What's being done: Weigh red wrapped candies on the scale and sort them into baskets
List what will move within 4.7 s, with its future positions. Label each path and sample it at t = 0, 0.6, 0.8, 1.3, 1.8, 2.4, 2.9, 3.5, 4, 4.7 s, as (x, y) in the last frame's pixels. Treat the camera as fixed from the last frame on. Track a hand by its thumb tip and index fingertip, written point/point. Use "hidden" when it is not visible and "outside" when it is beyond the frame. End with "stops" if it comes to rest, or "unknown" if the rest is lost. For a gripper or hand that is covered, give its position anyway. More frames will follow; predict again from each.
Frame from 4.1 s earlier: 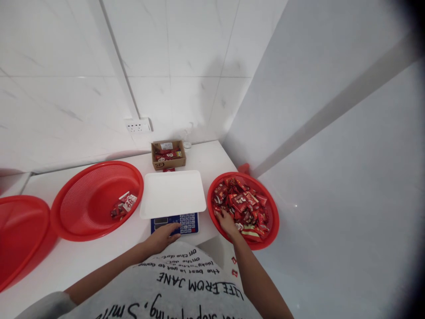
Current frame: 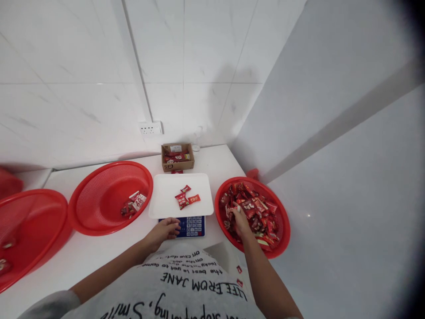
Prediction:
red and white KitKat packet: (232, 208) (205, 200) (205, 201) (193, 189) stops
red candy with dark logo: hidden hidden hidden hidden hidden hidden hidden hidden (225, 204) (193, 203)
right hand: (230, 209)/(233, 201) (206, 195)/(206, 193) (207, 194)/(207, 192) (198, 197)/(201, 188) (222, 205)/(223, 199) (220, 214)/(217, 214) (222, 209)/(230, 199) (228, 213)/(228, 205) (225, 208)/(227, 201) (194, 204)/(194, 192)

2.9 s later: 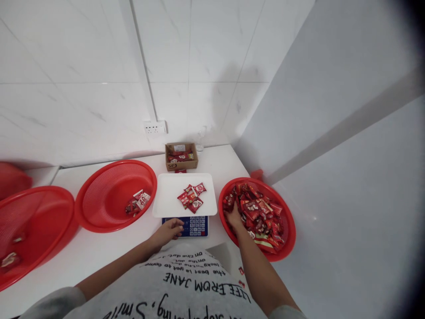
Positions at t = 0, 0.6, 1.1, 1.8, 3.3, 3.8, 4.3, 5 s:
red and white KitKat packet: (200, 189) (200, 189) (200, 189) (200, 189) (200, 189) (200, 189) (194, 192) (192, 200)
red candy with dark logo: hidden hidden (229, 205) (197, 202) (201, 204) (201, 204) (189, 207) hidden
left hand: (184, 228)/(183, 226) (184, 229)/(183, 227) (184, 230)/(183, 227) (183, 232)/(182, 229) (188, 211)/(187, 196) (198, 202)/(196, 188) (191, 204)/(191, 188) (190, 207)/(194, 194)
right hand: (226, 210)/(234, 199) (231, 213)/(231, 205) (229, 209)/(231, 201) (197, 204)/(198, 192) (221, 212)/(225, 204) (221, 219)/(224, 210) stops

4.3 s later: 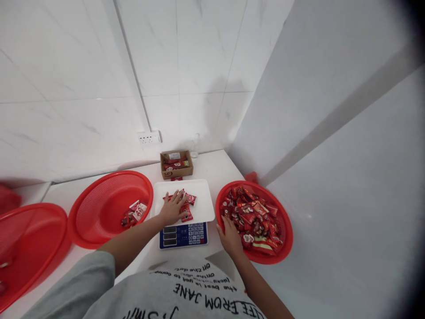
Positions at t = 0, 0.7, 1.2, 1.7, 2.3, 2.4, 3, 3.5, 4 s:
red plastic basket: (21, 255) (21, 255) (21, 255) (21, 255) (21, 255) (21, 255) (21, 255) (21, 255) (0, 269)
left hand: (188, 212)/(188, 195) (188, 215)/(191, 201) (189, 204)/(181, 191) (189, 203)/(184, 191) (138, 224)/(135, 219) (135, 227)/(135, 223) (94, 226)/(95, 224) (80, 224)/(80, 221) (76, 217)/(77, 216)

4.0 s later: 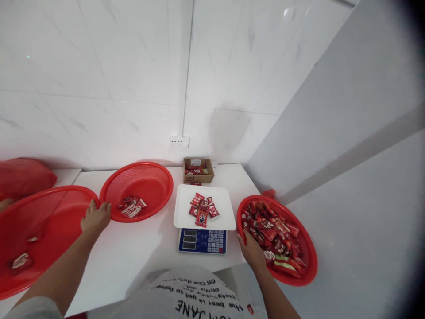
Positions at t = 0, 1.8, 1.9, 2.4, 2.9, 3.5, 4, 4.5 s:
red plastic basket: (136, 191) (136, 191) (136, 191) (136, 191) (136, 191) (132, 183) (118, 184) (111, 185)
red plastic basket: (40, 239) hidden (49, 265) (80, 275) (94, 266) stops

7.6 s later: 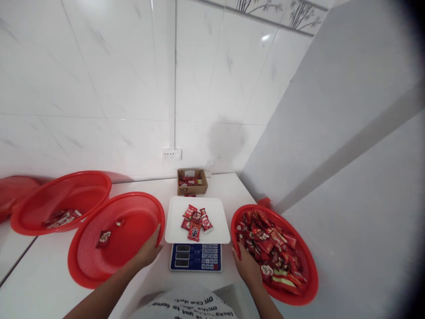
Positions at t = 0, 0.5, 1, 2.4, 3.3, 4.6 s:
red plastic basket: (117, 239) (131, 218) (132, 211) (137, 209) stops
red candy with dark logo: (194, 232) (194, 232) (194, 232) (188, 224) (164, 213) (153, 216)
left hand: (163, 242)/(159, 224) (163, 233)/(165, 216) (162, 226)/(163, 210) (188, 227)/(197, 219) (166, 219)/(170, 208) (185, 223)/(184, 209)

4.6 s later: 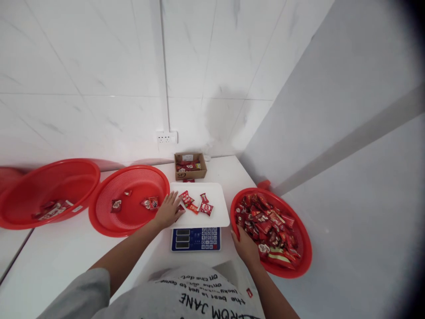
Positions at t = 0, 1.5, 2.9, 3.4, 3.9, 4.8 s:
red and white KitKat packet: (207, 209) (207, 209) (161, 209) (155, 210) stops
small red candy: hidden hidden hidden hidden (156, 191) (193, 210)
right hand: (233, 231)/(235, 225) (229, 227)/(235, 216) (201, 226)/(205, 209) (222, 236)/(225, 223) (220, 233)/(221, 222) (210, 241)/(208, 229)

